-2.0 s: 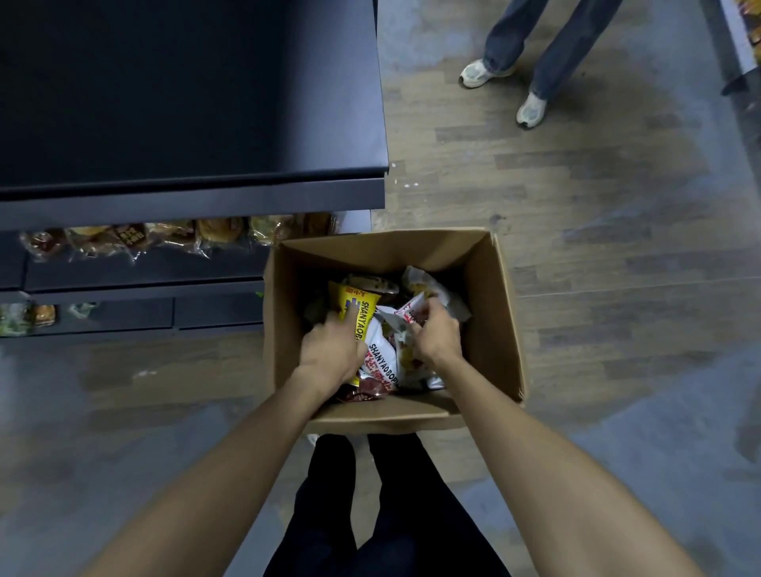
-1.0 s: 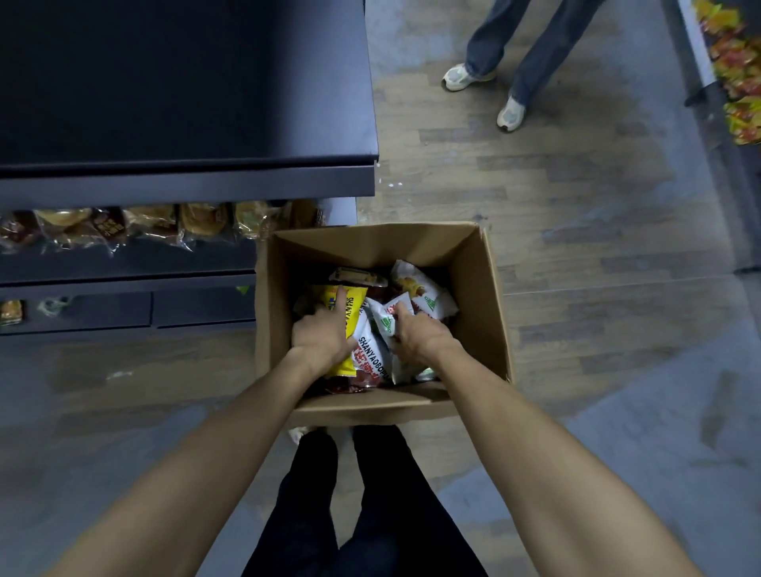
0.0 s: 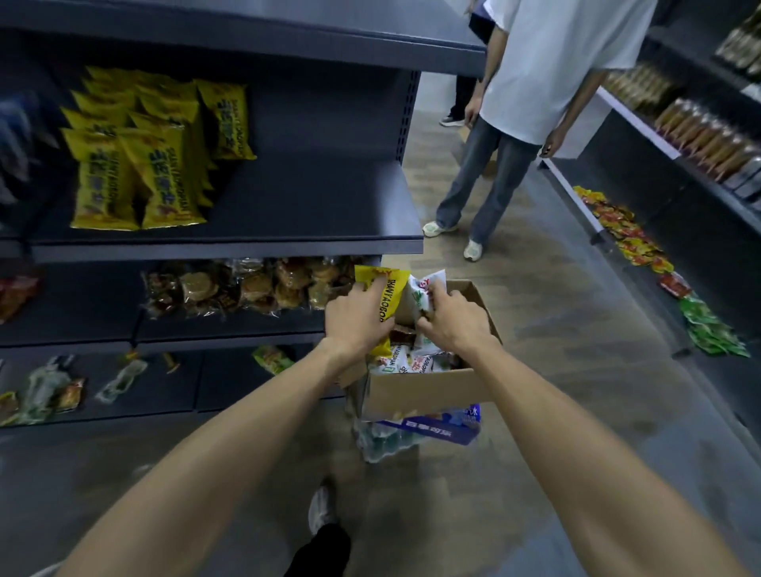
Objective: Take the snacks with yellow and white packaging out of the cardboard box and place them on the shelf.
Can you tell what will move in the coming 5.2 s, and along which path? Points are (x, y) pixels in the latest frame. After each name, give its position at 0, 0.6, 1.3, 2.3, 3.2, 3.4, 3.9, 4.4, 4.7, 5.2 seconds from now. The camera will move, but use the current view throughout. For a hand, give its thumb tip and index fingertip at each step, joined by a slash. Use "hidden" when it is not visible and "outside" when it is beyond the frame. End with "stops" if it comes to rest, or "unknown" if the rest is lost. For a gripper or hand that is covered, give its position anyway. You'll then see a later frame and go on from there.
yellow snack bag: (380, 307) (196, 330) (154, 221) (234, 136) stops
white snack bag: (427, 309) (322, 291) (280, 211) (291, 151) (298, 165) (287, 167) (212, 72) outside outside outside
left hand: (393, 314)/(383, 275) (232, 321)/(199, 261) (194, 226)/(163, 182) (254, 138)/(225, 105) (257, 179)/(252, 154) (245, 178)/(239, 151) (112, 84)/(110, 36) outside outside outside
right hand: (419, 317)/(431, 288) (311, 300)/(328, 262) (262, 212)/(290, 182) (285, 151)/(297, 131) (292, 164)/(302, 132) (283, 168)/(290, 131) (188, 73)/(211, 7) outside outside outside

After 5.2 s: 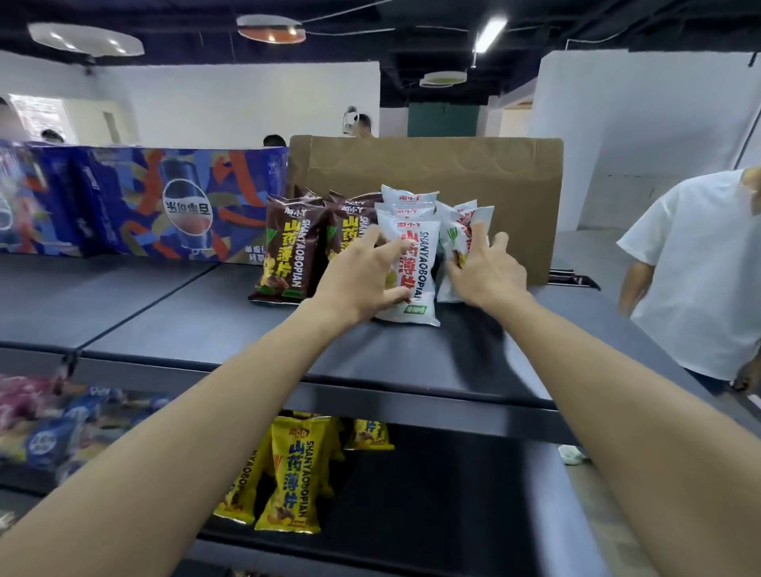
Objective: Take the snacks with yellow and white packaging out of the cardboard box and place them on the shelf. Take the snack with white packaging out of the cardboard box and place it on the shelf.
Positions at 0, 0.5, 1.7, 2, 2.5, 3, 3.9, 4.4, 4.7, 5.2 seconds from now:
left hand: (410, 290)/(408, 242) (408, 290)/(405, 243) (540, 415)/(543, 380) (618, 517)/(614, 472) outside outside outside outside outside outside
right hand: (449, 253)/(474, 232) (437, 271)/(469, 225) (614, 426)/(630, 401) (712, 529)/(718, 500) outside outside outside outside outside outside

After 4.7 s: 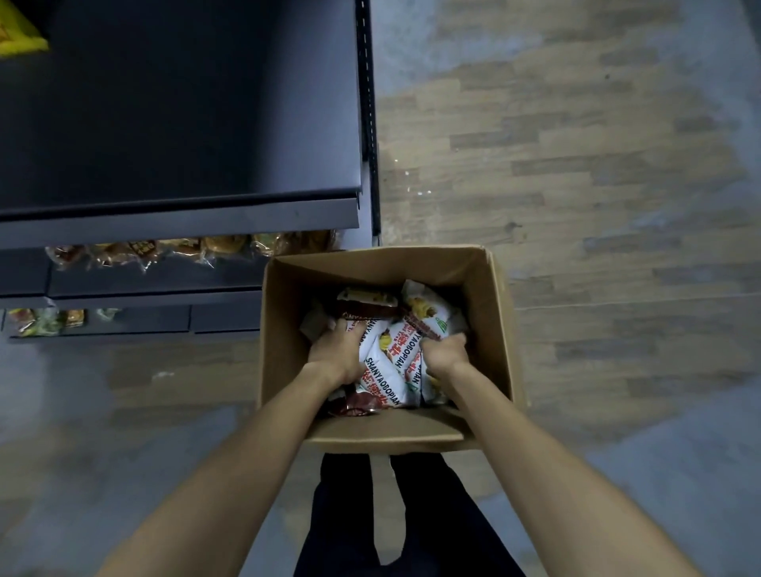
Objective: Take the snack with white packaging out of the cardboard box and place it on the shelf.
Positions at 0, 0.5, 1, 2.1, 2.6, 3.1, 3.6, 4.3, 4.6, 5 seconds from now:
white snack bag: (360, 339) (359, 339) (358, 340) (342, 340) (342, 339) (348, 342) (354, 348) (353, 350) (340, 338) (295, 389)
white snack bag: (433, 309) (427, 308) (422, 302) (403, 315) (406, 315) (420, 332) (422, 334) (416, 345) (418, 345) (414, 402)
left hand: (363, 363)/(363, 324) (363, 363)/(370, 319) (351, 360)/(351, 325) (342, 366)/(342, 327) (346, 368)/(347, 313) (350, 368)/(342, 319) (372, 362)/(355, 319) (349, 359)/(347, 317) (342, 356)/(338, 295) (295, 429)/(283, 338)
right hand: (424, 341)/(455, 340) (436, 323)/(449, 321) (456, 328)/(445, 324) (425, 307)/(438, 291) (398, 310)/(428, 289) (401, 357)/(437, 309) (396, 346)/(439, 311) (400, 364)/(428, 309) (396, 366)/(434, 300) (393, 428)/(438, 348)

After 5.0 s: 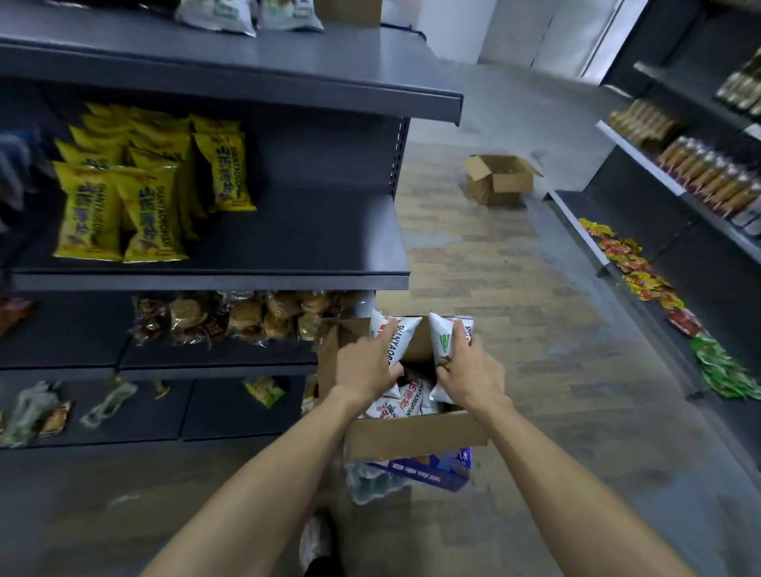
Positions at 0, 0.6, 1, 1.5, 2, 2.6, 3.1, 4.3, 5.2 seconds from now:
white snack bag: (391, 351) (312, 260) (139, 33) outside outside outside outside outside outside
white snack bag: (449, 355) (407, 238) (288, 26) (256, 5) outside outside stops
left hand: (398, 361)/(396, 315) (318, 276)/(307, 195) (131, 24)/outside outside outside outside outside (221, 6)/outside (276, 89)/(233, 86)
right hand: (442, 365)/(459, 322) (391, 253)/(423, 186) (242, 24)/outside outside outside outside outside (294, 24)/outside (427, 169)/(441, 142)

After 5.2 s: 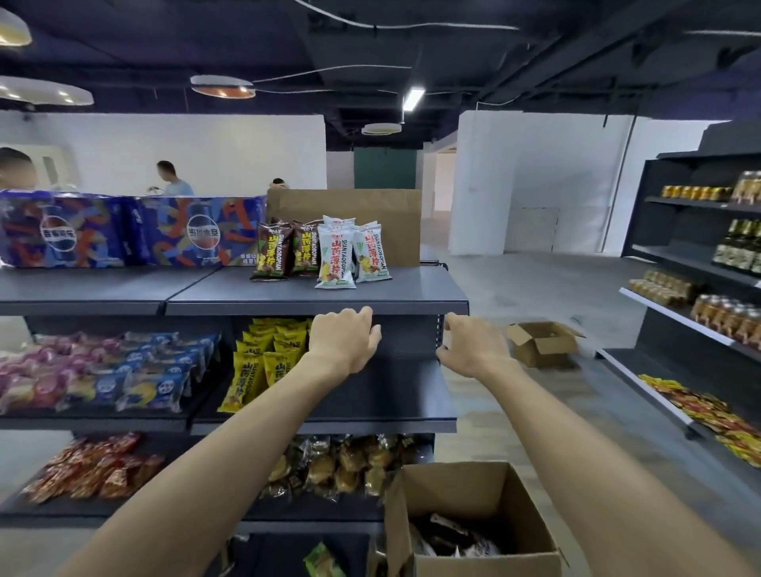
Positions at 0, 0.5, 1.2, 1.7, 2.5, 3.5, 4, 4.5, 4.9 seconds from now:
white snack bag: hidden hidden (459, 554) (459, 554) (462, 569) outside (459, 547) (447, 535) (453, 551)
left hand: (381, 319)/(363, 319) (479, 384)/(459, 384) (457, 485)/(448, 484) (451, 511)/(444, 509) (445, 552)/(450, 549) (467, 567)/(448, 559) (461, 529)/(446, 516) (444, 539)/(439, 509) (464, 552)/(443, 527)
right hand: (444, 342)/(450, 330) (540, 404)/(544, 383) (501, 483)/(505, 468) (492, 529)/(504, 521) (484, 541)/(482, 530) (474, 545)/(482, 544) (487, 528)/(485, 521) (500, 535)/(491, 516) (474, 558)/(478, 527)

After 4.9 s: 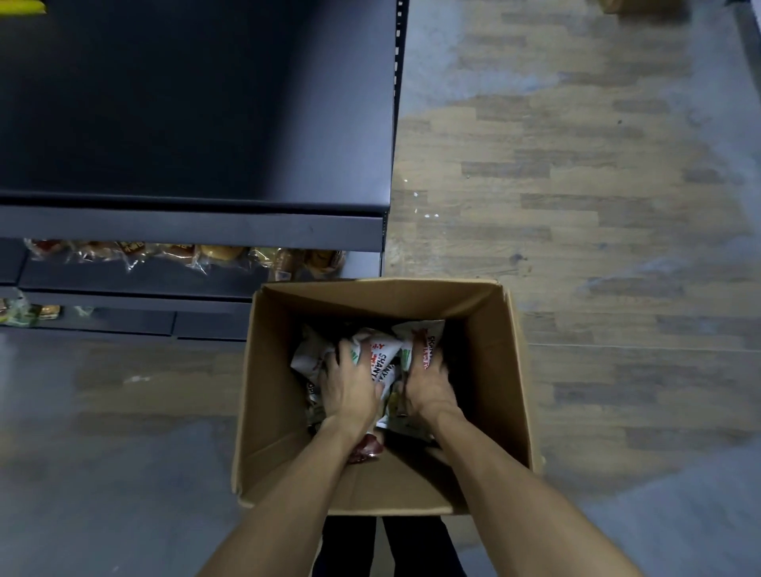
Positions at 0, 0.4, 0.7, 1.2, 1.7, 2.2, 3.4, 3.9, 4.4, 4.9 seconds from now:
white snack bag: (371, 369) (374, 359) (377, 359) (361, 370) (361, 377) (351, 544) hidden hidden hidden hidden
white snack bag: (415, 375) (417, 371) (417, 371) (422, 364) (457, 379) (625, 445) hidden hidden hidden hidden
left hand: (386, 377)/(363, 337) (386, 373)/(369, 322) (391, 368)/(373, 324) (355, 378)/(360, 341) (369, 381)/(364, 314) (399, 476)/(371, 320) unknown
right hand: (402, 378)/(422, 332) (397, 359)/(430, 323) (399, 354)/(428, 323) (424, 356)/(428, 329) (446, 380)/(470, 347) (586, 429)/(650, 331) unknown

